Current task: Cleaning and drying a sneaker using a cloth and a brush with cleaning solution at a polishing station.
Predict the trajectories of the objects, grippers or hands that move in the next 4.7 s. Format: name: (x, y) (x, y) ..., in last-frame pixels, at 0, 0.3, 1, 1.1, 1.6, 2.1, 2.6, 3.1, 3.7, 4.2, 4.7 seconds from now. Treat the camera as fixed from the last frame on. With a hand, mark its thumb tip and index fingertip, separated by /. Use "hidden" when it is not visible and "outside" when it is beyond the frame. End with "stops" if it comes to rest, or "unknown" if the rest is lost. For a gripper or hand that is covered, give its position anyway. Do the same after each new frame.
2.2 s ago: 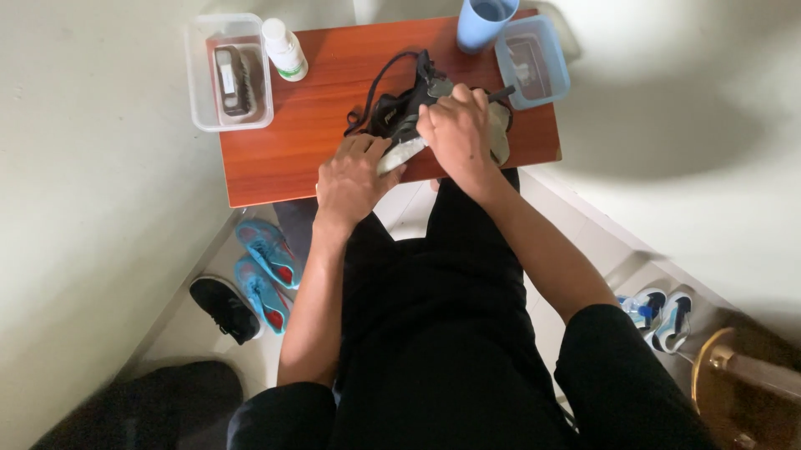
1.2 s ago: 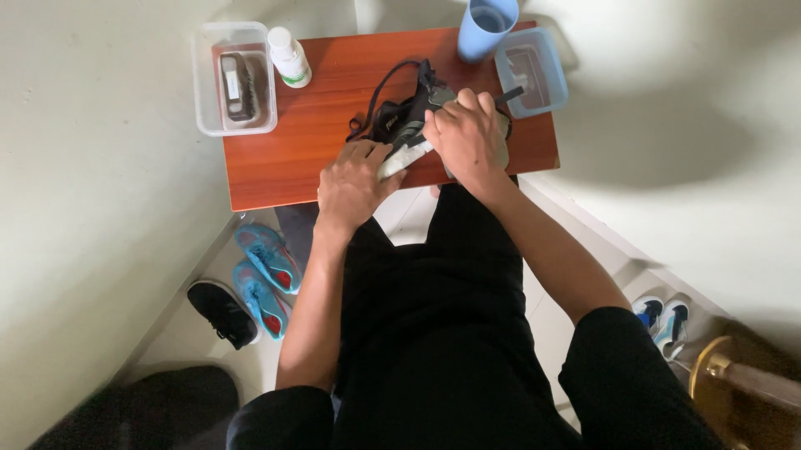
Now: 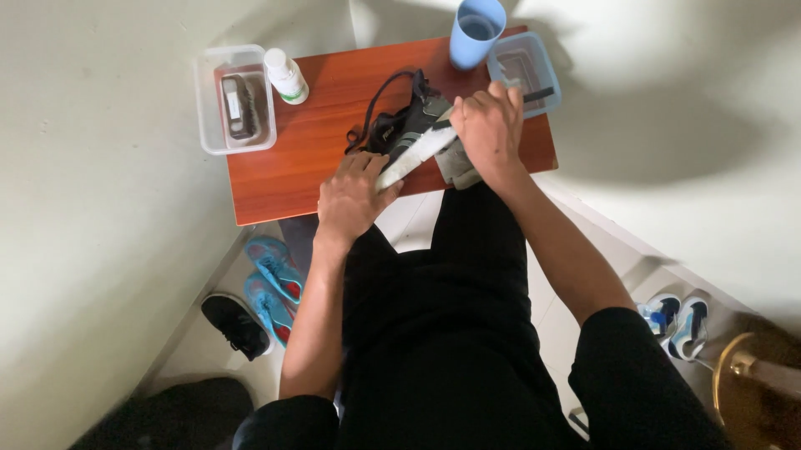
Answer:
black toothbrush: (493, 109) (477, 119) (499, 109) (494, 111) (488, 113) (486, 116) (486, 115) (460, 128) (473, 122) (463, 132) (458, 138)
right hand: (458, 96)/(472, 121) (445, 110)/(457, 130) (470, 97)/(481, 122) (464, 101)/(474, 122) (458, 103)/(469, 125) (454, 103)/(467, 130) (452, 103)/(465, 128) (423, 123)/(441, 143) (438, 116)/(452, 136) (425, 124)/(442, 145) (421, 129)/(437, 148)

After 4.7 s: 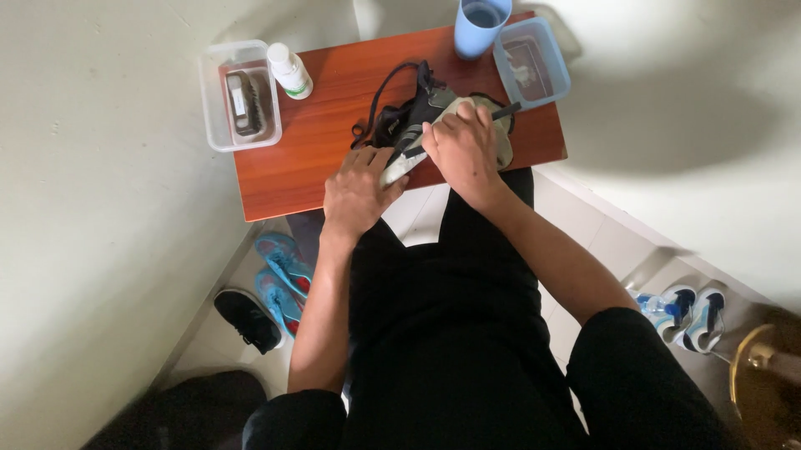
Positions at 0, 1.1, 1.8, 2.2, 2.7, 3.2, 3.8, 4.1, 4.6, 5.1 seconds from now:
black toothbrush: (463, 130) (464, 129) (462, 132) (462, 132) (458, 136) (459, 142) (482, 133) (492, 127) (489, 130) (495, 118)
right hand: (425, 122)/(442, 141) (427, 119)/(444, 139) (426, 125)/(443, 144) (427, 124)/(444, 145) (424, 128)/(439, 150) (429, 132)/(442, 155) (451, 119)/(463, 141) (463, 114)/(473, 139) (456, 120)/(468, 142) (459, 109)/(474, 132)

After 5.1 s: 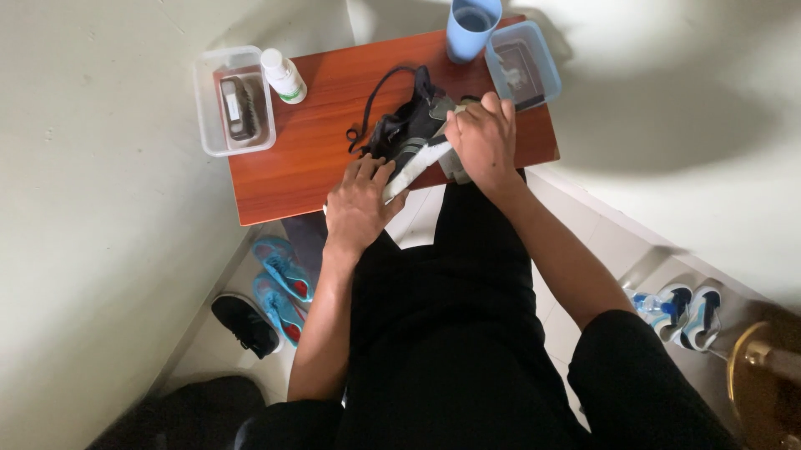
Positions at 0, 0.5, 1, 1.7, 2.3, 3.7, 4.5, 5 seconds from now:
black toothbrush: (486, 120) (495, 103) (499, 101) (493, 106) (502, 99) (502, 108) (502, 112) (489, 122)
right hand: (450, 112)/(465, 134) (461, 96)/(475, 116) (468, 91)/(481, 113) (458, 100)/(473, 121) (473, 89)/(485, 114) (475, 97)/(486, 122) (476, 99)/(486, 124) (460, 112)/(471, 135)

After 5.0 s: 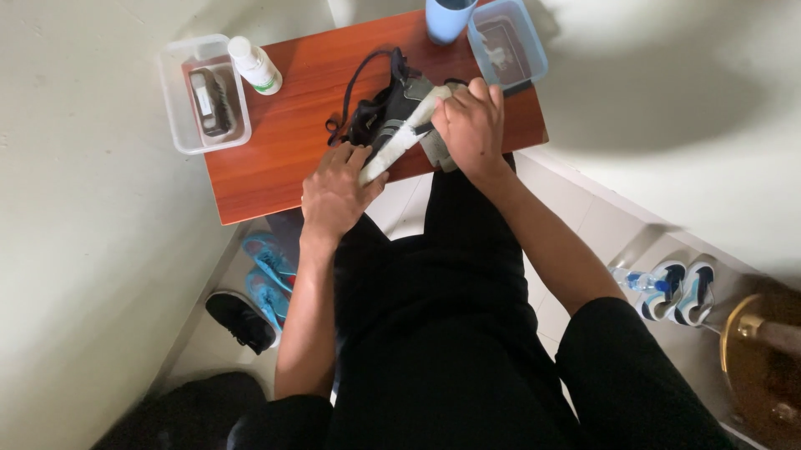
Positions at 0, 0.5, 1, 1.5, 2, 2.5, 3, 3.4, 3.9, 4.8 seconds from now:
black toothbrush: (474, 106) (482, 100) (492, 96) (489, 99) (482, 98) (473, 104) (483, 100) (479, 98) (488, 86) (484, 86)
right hand: (443, 97)/(456, 120) (455, 89)/(465, 115) (466, 82)/(477, 109) (462, 85)/(473, 113) (452, 87)/(460, 107) (444, 94)/(455, 119) (456, 90)/(461, 110) (453, 88)/(460, 112) (456, 77)/(470, 99) (449, 76)/(463, 99)

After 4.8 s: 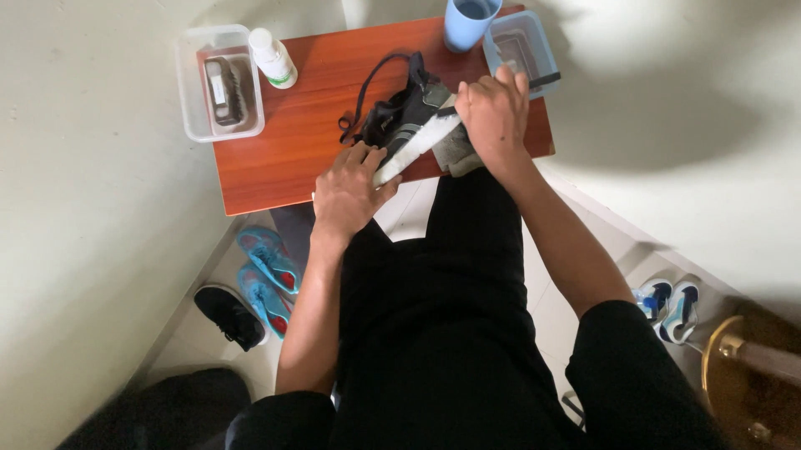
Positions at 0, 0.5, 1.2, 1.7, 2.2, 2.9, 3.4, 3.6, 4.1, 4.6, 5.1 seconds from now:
black toothbrush: (498, 95) (474, 106) (470, 111) (475, 121) (493, 114) (507, 105) (504, 104) (472, 119) (442, 138) (446, 133) (507, 103)
right hand: (465, 83)/(477, 106) (441, 97)/(454, 122) (434, 104)/(447, 126) (443, 110)/(455, 133) (471, 104)/(478, 129) (479, 90)/(487, 117) (475, 89)/(481, 114) (441, 108)/(454, 130) (409, 130)/(423, 151) (417, 126)/(434, 151) (480, 86)/(488, 115)

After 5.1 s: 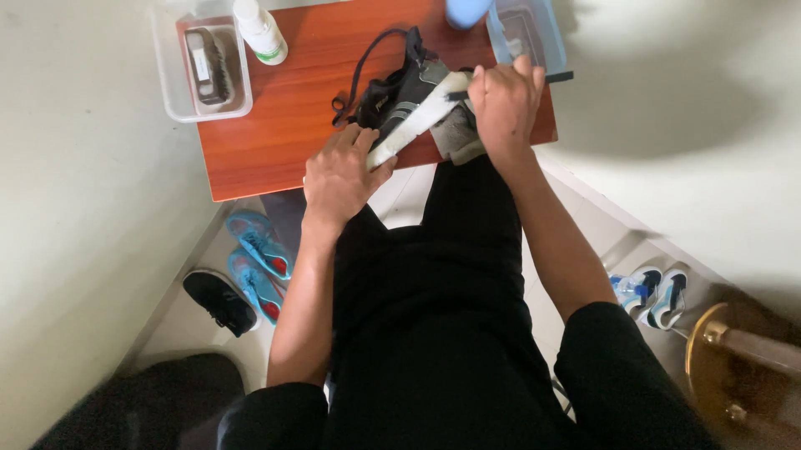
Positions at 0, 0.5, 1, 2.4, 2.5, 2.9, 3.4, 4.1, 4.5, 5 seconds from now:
black sneaker with white sole: (398, 114) (398, 113) (394, 105) (385, 113) (385, 113) (385, 113) (389, 114) (395, 93) stops
black toothbrush: (509, 86) (496, 85) (478, 90) outside stops
olive-grey cloth with black trim: (457, 136) (457, 136) (457, 136) (457, 136) (457, 136) (465, 144) (455, 125) (427, 150) stops
left hand: (392, 161)/(373, 137) (390, 159)/(372, 135) (387, 147)/(364, 122) (493, 149)/(493, 132) (492, 152)/(496, 130) (485, 165)/(488, 155) (354, 157)/(341, 132) stops
right hand: (482, 68)/(489, 99) (465, 68)/(472, 94) (452, 65)/(468, 101) (504, 81)/(507, 81) (506, 94)/(516, 94) (498, 99)/(495, 110) (443, 109)/(445, 112) (349, 135)/(341, 132) (350, 134)/(337, 130) (365, 130)/(349, 122)

